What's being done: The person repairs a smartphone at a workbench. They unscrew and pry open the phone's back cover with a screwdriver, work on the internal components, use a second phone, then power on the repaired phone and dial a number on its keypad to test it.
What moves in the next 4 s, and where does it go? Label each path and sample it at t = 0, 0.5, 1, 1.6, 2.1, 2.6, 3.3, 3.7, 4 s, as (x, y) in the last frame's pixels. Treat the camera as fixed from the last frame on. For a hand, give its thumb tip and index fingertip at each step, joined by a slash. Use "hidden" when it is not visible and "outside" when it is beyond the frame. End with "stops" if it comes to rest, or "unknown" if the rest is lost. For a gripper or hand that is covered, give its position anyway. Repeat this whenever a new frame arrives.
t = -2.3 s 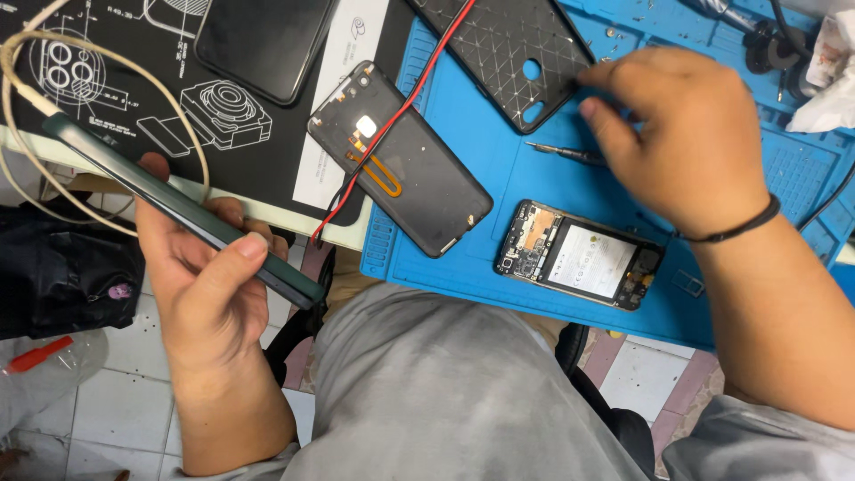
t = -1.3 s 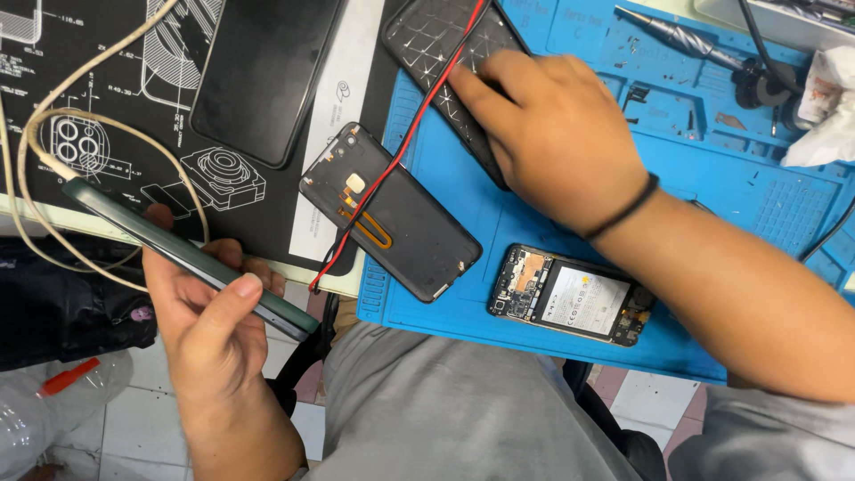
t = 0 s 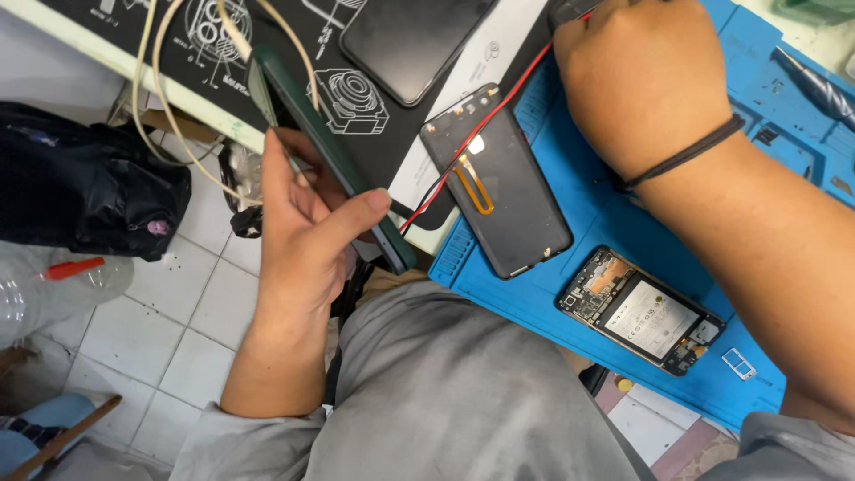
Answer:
smartphone in dark green case: (327, 158) (331, 158) (332, 162) (341, 169) (350, 193) (359, 204) (366, 199) (376, 195) (381, 194)
black patterned phone case: (574, 27) (601, 62) (627, 99) stops
red and black power lead: (492, 115) (491, 109) (490, 101) (549, 133) stops
cream charging cable: (160, 73) (159, 89) (161, 73) (151, 98) (150, 177) (145, 190) (156, 186) (156, 185) (161, 173)
left hand: (385, 199)/(328, 144) (384, 204)/(323, 123) (380, 203)/(327, 146) (400, 220)/(335, 145) (436, 234)/(357, 154) (456, 245)/(353, 154) (455, 233)/(364, 153) (471, 231)/(344, 143) (472, 229)/(332, 145)

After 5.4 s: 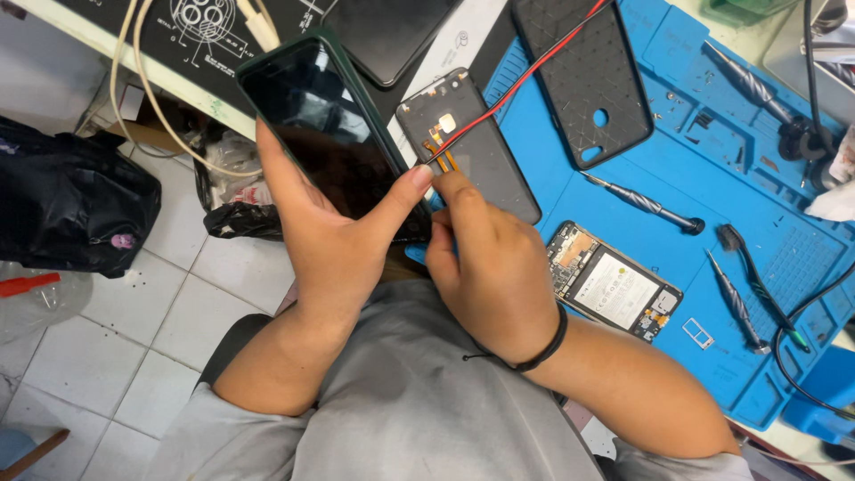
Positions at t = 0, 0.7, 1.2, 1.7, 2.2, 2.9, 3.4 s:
smartphone in dark green case: (337, 136) (349, 131) (349, 128) (342, 112) (242, 94) (239, 107) (241, 107)
SIM tray with gold-contact cards: hidden (438, 219) (442, 216) (485, 206) (692, 198) (695, 188) (704, 186)
small white SIM card: hidden hidden (433, 216) (469, 210) (680, 198) (674, 190) (674, 190)
cream charging cable: (142, 77) (146, 95) (150, 93) (169, 20) (260, 17) (253, 44) (257, 44)
left hand: (419, 174)/(301, 97) (430, 179)/(320, 85) (429, 168)/(313, 81) (412, 157)/(314, 60) (288, 108)/(252, 106) (261, 82)/(244, 86) (268, 87)/(251, 101)
right hand: (439, 227)/(441, 180) (442, 233)/(446, 204) (460, 219)/(449, 202) (516, 207)/(497, 194) (717, 208)/(714, 188) (713, 198)/(721, 192) (725, 198)/(739, 193)

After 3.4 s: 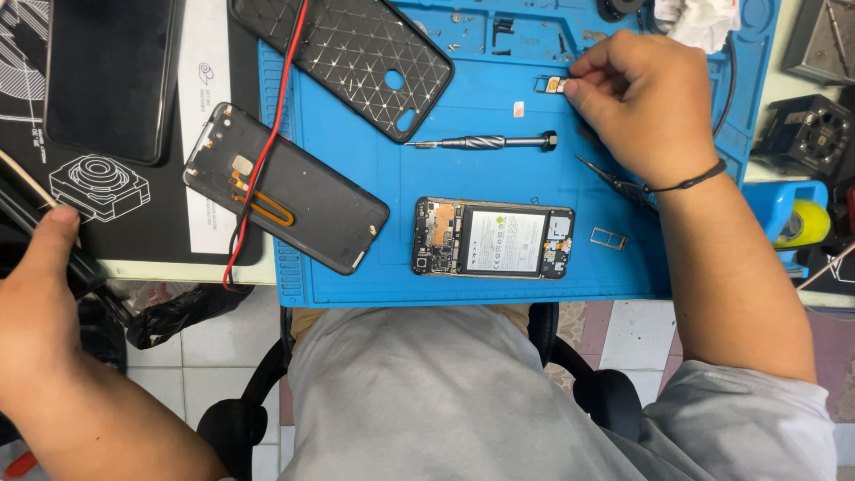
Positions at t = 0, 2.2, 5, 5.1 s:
smartphone in dark green case: (47, 240) outside hidden hidden
cream charging cable: (20, 171) outside outside outside
left hand: (57, 209)/(62, 226) outside unknown
right hand: (577, 88)/(585, 78) (574, 79)/(583, 70) (601, 104)/(611, 86) (570, 108)/(575, 89)

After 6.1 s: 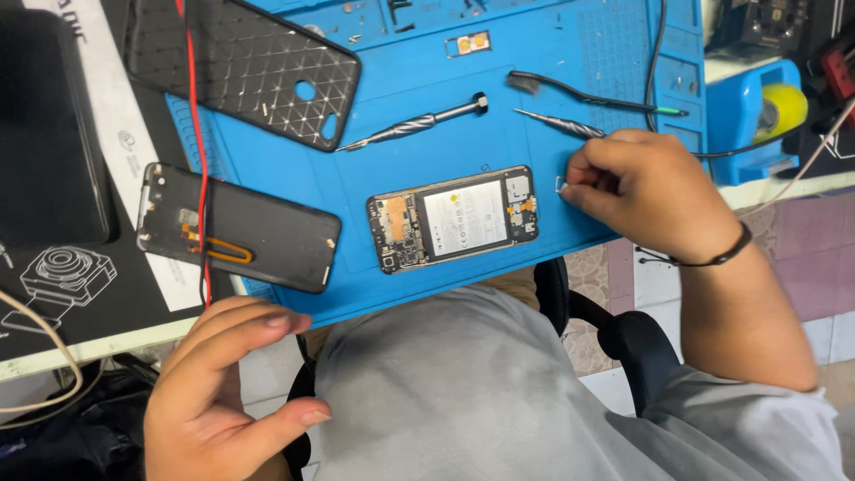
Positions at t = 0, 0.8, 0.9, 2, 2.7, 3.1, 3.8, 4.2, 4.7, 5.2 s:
black smartphone with exposed internals: (453, 219) (453, 219) (464, 217) (368, 163) (333, 186) (320, 193) (290, 146) (388, 174) (409, 241) (410, 232)
silver SIM tray frame: (564, 186) hidden hidden (520, 221) (451, 273) (447, 288) (460, 229) (515, 146) (531, 138) (491, 202)
left hand: (324, 415)/(279, 326) (441, 306)/(435, 236) (461, 279)/(469, 203) (415, 189)/(406, 134) (373, 216)/(369, 165) (356, 228)/(355, 172) (252, 172)/(326, 94) (262, 264)/(328, 148) (398, 269)/(385, 221) (407, 256)/(407, 207)
right hand: (566, 196)/(577, 184) (565, 202)/(559, 186) (571, 214)/(560, 186) (533, 225)/(533, 211) (459, 279)/(461, 264) (457, 296)/(462, 279) (474, 228)/(470, 220) (526, 158)/(518, 150) (546, 150)/(538, 133) (509, 215)/(513, 189)

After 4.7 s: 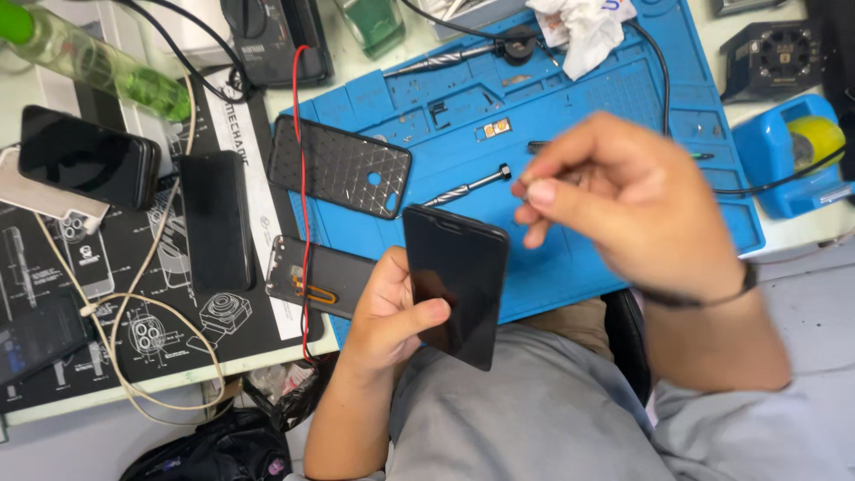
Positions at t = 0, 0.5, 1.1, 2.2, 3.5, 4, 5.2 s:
black smartphone with exposed internals: (456, 285) (450, 273) (474, 288) (490, 286) (471, 275) (471, 277) (498, 239)
silver SIM tray frame: (526, 191) (507, 244) hidden hidden (520, 245) (523, 245) hidden
left hand: (440, 306)/(431, 267) (437, 291)/(438, 252) (449, 311)/(430, 283) (468, 306)/(452, 275) (457, 289)/(452, 251) (458, 292)/(449, 253) (464, 252)/(476, 230)
right hand: (531, 199)/(526, 187) (518, 254)/(519, 233) (531, 282)/(530, 234) (560, 268)/(546, 219) (531, 278)/(530, 227) (532, 278)/(529, 233) (536, 251)/(552, 194)

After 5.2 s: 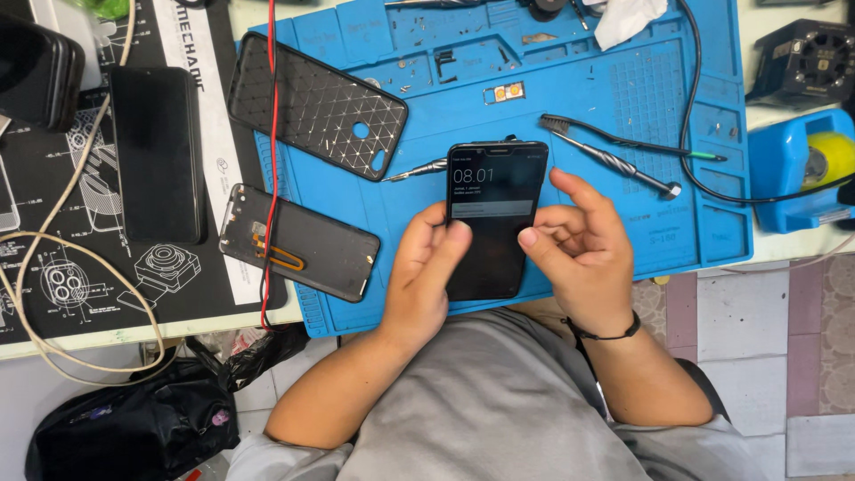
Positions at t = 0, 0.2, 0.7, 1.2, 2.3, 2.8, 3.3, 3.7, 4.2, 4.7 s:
left hand: (454, 231)/(468, 208) (436, 219)/(468, 213) (442, 215)/(467, 214) (433, 220)/(469, 201) (473, 258)/(470, 185) (471, 265)/(465, 187) (479, 251)/(472, 188) (478, 254)/(470, 190) stops
right hand: (527, 238)/(554, 179) (524, 236)/(552, 177) (532, 240)/(558, 172) (507, 266)/(520, 198) (523, 252)/(524, 202) stops

